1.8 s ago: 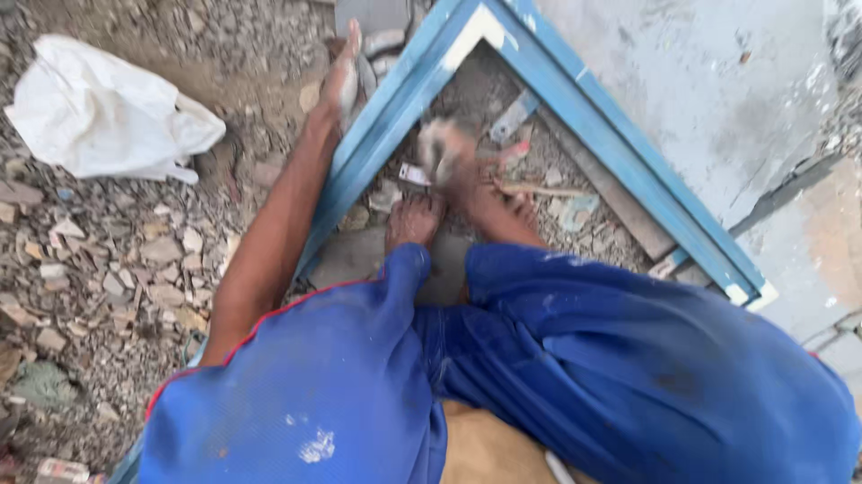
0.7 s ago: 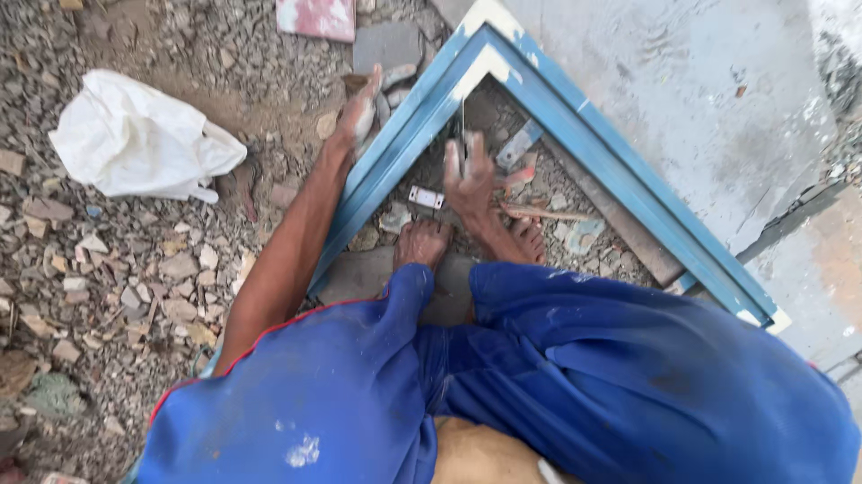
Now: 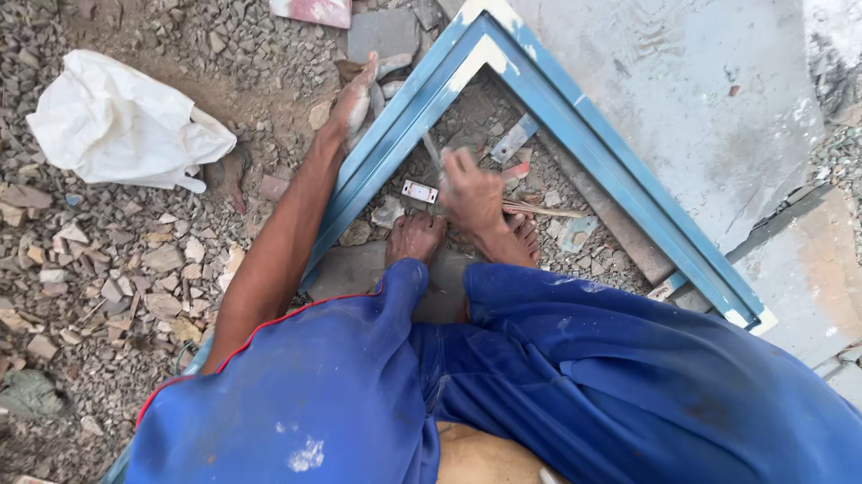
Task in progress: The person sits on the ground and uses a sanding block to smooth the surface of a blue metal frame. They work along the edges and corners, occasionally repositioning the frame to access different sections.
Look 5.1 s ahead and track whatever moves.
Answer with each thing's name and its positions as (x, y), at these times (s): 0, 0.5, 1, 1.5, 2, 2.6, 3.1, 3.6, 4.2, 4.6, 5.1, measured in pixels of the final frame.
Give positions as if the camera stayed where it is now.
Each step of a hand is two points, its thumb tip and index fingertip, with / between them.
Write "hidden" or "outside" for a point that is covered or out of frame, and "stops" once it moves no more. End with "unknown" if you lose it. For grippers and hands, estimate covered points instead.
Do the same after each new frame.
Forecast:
blue metal frame: (418, 105) (417, 110) (419, 110) (417, 107) (419, 103) (420, 103) (422, 102) (416, 101) (424, 96) (416, 133) (420, 127)
folded sandpaper piece: (432, 151) (490, 116) (485, 119) (425, 146) (474, 97) (495, 106) (491, 112) (484, 85) (488, 75) (617, 110) (646, 176)
right hand: (451, 165)/(450, 147) (492, 138)/(495, 124) (478, 158)/(485, 141) (454, 137)/(454, 110) (465, 116)/(477, 83) (475, 121)/(483, 114) (480, 119)/(485, 123) (460, 119)/(463, 123) (473, 98)/(474, 97) (611, 143)/(637, 108) (654, 217)/(619, 158)

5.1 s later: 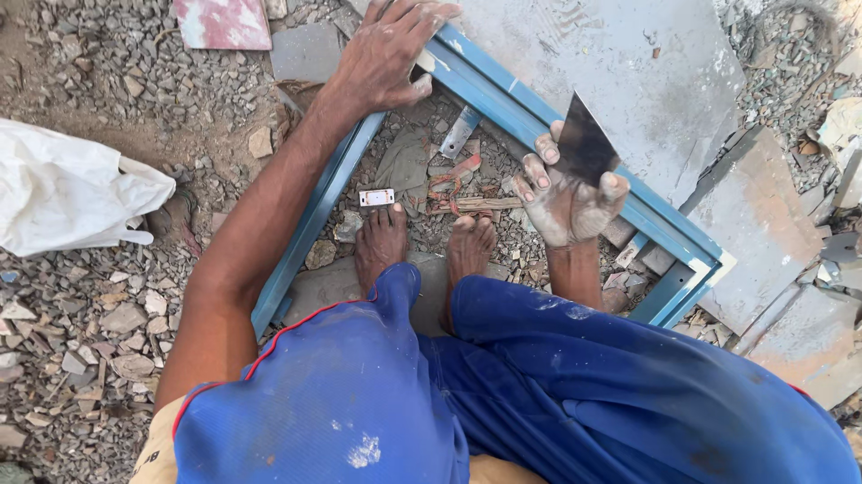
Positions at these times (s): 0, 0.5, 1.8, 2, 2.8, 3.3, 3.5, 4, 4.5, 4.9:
blue metal frame: (364, 132) (362, 149) (363, 116) (366, 118) (363, 111) (368, 110) stops
folded sandpaper piece: (586, 142) (496, 127) (456, 126) (445, 120) (457, 95) (469, 79) (451, 59) (503, 60) (447, 18) (459, 7)
left hand: (424, 81)/(447, 16) (440, 98)/(432, 55) (364, 78)/(364, 49) (362, 74)/(361, 47) (362, 66)/(365, 38) (365, 64)/(363, 36) stops
right hand: (600, 181)/(558, 129) (494, 137)/(495, 115) (465, 124)/(451, 101) (460, 114)/(443, 93) (460, 92)/(447, 75) (449, 67)/(434, 53) (456, 65)/(443, 54) (487, 72)/(483, 68) (459, 15)/(458, 13) (449, 1)/(444, 5)

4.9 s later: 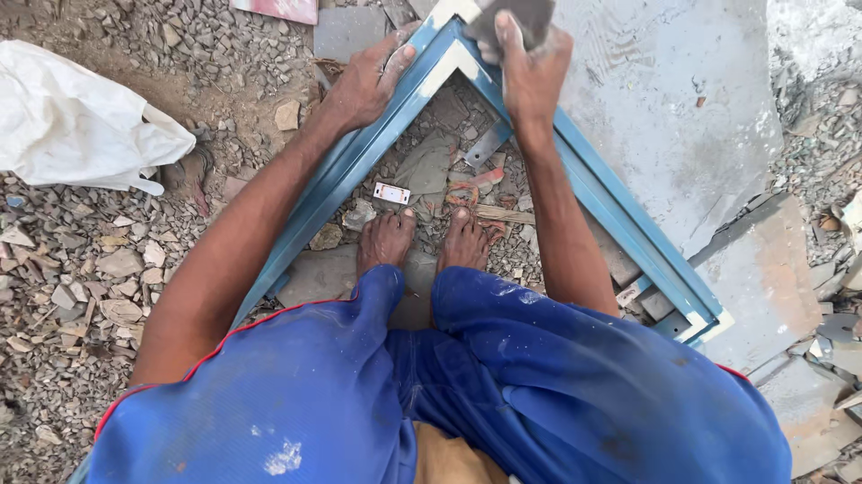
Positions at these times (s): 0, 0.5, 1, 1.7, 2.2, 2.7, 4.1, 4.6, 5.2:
blue metal frame: (404, 97) (404, 99) (403, 101) (400, 104) (402, 99) (397, 106) (398, 106) (399, 104) (380, 143)
folded sandpaper piece: (515, 19) (495, 14) (573, 96) (561, 143) (471, 55) (452, 41) (547, 69) (586, 110) (629, 153)
left hand: (411, 51)/(417, 24) (411, 51)/(418, 26) (411, 55)/(417, 30) (403, 59)/(411, 37) (401, 62)/(407, 42) (402, 64)/(408, 44) (408, 59)/(415, 34) (408, 57)/(413, 34) (447, 90)/(437, 25)
right hand: (506, 12)/(499, 13) (499, 18)/(498, 29) (549, 73)/(545, 71) (571, 155)/(565, 128) (497, 78)/(479, 42) (486, 76)/(468, 41) (527, 44)/(511, 45) unknown

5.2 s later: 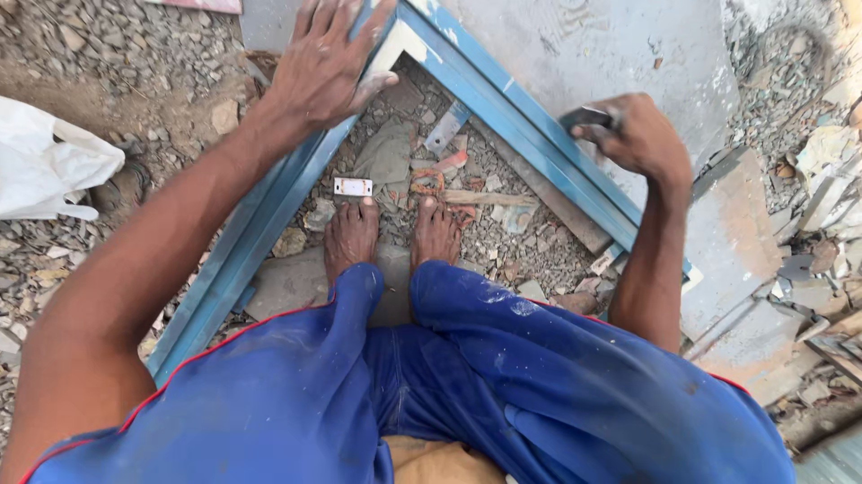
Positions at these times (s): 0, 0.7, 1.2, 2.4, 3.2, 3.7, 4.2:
blue metal frame: (330, 134) (336, 80) (470, 73) stops
folded sandpaper piece: (589, 120) (565, 135) (537, 82) (510, 99) (487, 123) (491, 120) (484, 115)
left hand: (395, 70)/outside (470, 115)/(495, 44) (435, 91)/(459, 11) (443, 97)/(455, 17) (432, 90)/(455, 17) (439, 95)/(456, 20) (434, 88)/(462, 17)
right hand: (574, 122)/(566, 117) (563, 131)/(549, 109) (543, 83)/(528, 86) (510, 124)/(508, 100) (494, 138)/(493, 116) stops

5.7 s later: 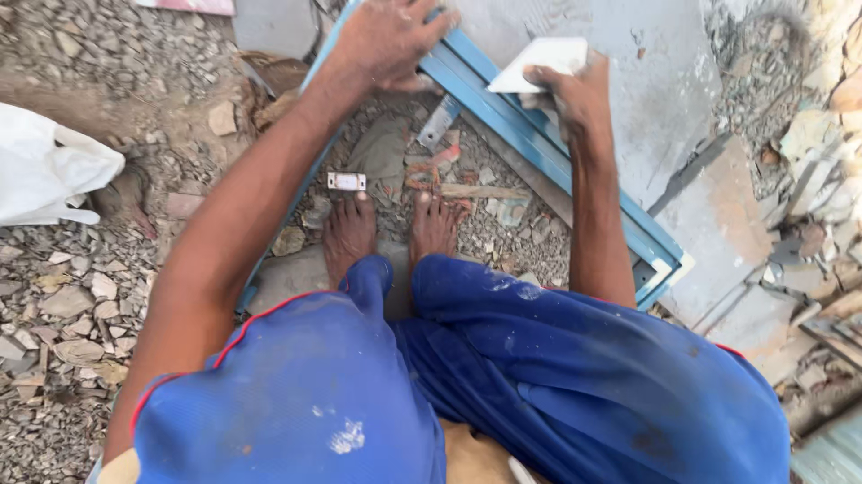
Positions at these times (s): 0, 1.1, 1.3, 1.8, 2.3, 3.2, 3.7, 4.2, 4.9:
blue metal frame: (461, 74) (320, 84) (320, 84) (320, 84) (338, 52) (292, 154) (326, 124) (350, 115) (332, 160)
folded sandpaper piece: (539, 63) (580, 51) (615, 82) (542, 93) (478, 112) (430, 82) (428, 54) (392, 72) (335, 102)
left hand: (432, 88)/(448, 12) (465, 109)/outside (510, 200)/(551, 126) (459, 59)/(443, 21) (375, 96)/(354, 101) (243, 189)/(208, 149) (295, 251)/(235, 201) (305, 255)/(230, 211) (303, 263)/(235, 223)
right hand: (531, 68)/(536, 59) (570, 47)/(578, 37) (615, 76)/(620, 70) (541, 92)/(552, 79) (464, 118)/(472, 95) (429, 86)/(432, 77) (443, 63)/(437, 52) outside (363, 111)/(327, 95)

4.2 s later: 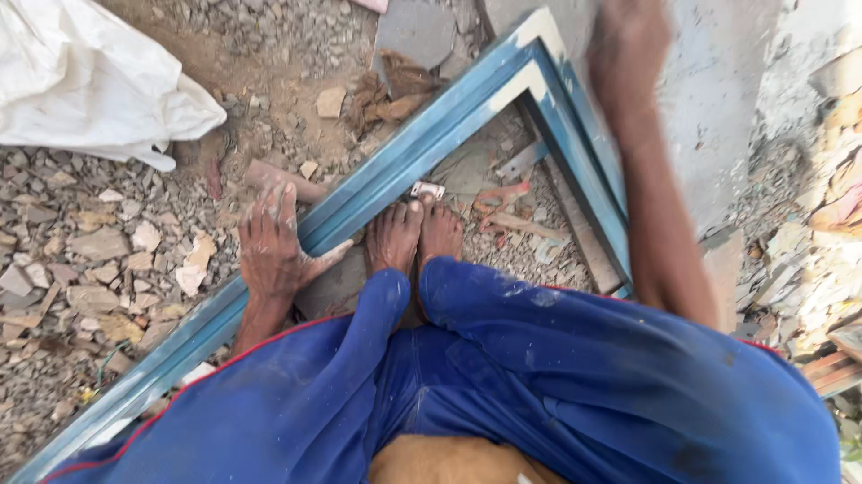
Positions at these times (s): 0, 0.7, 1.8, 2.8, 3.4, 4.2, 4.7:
blue metal frame: (438, 128) (407, 159) (458, 102) (446, 114) (449, 127) (436, 113) (436, 113)
folded sandpaper piece: (491, 101) (441, 115) hidden outside (686, 125) (407, 194) (487, 97)
left hand: (345, 246)/(289, 186) (344, 254)/(294, 200) (349, 254)/(300, 202) (348, 248)/(315, 202) (524, 40)/outside (286, 104)/(283, 70) (274, 73)/(269, 46)
right hand: (592, 19)/(581, 5) (462, 130)/(438, 108) (449, 128)/(443, 122) outside (670, 122)/(670, 115) (459, 155)/(452, 132) (490, 141)/(481, 99)

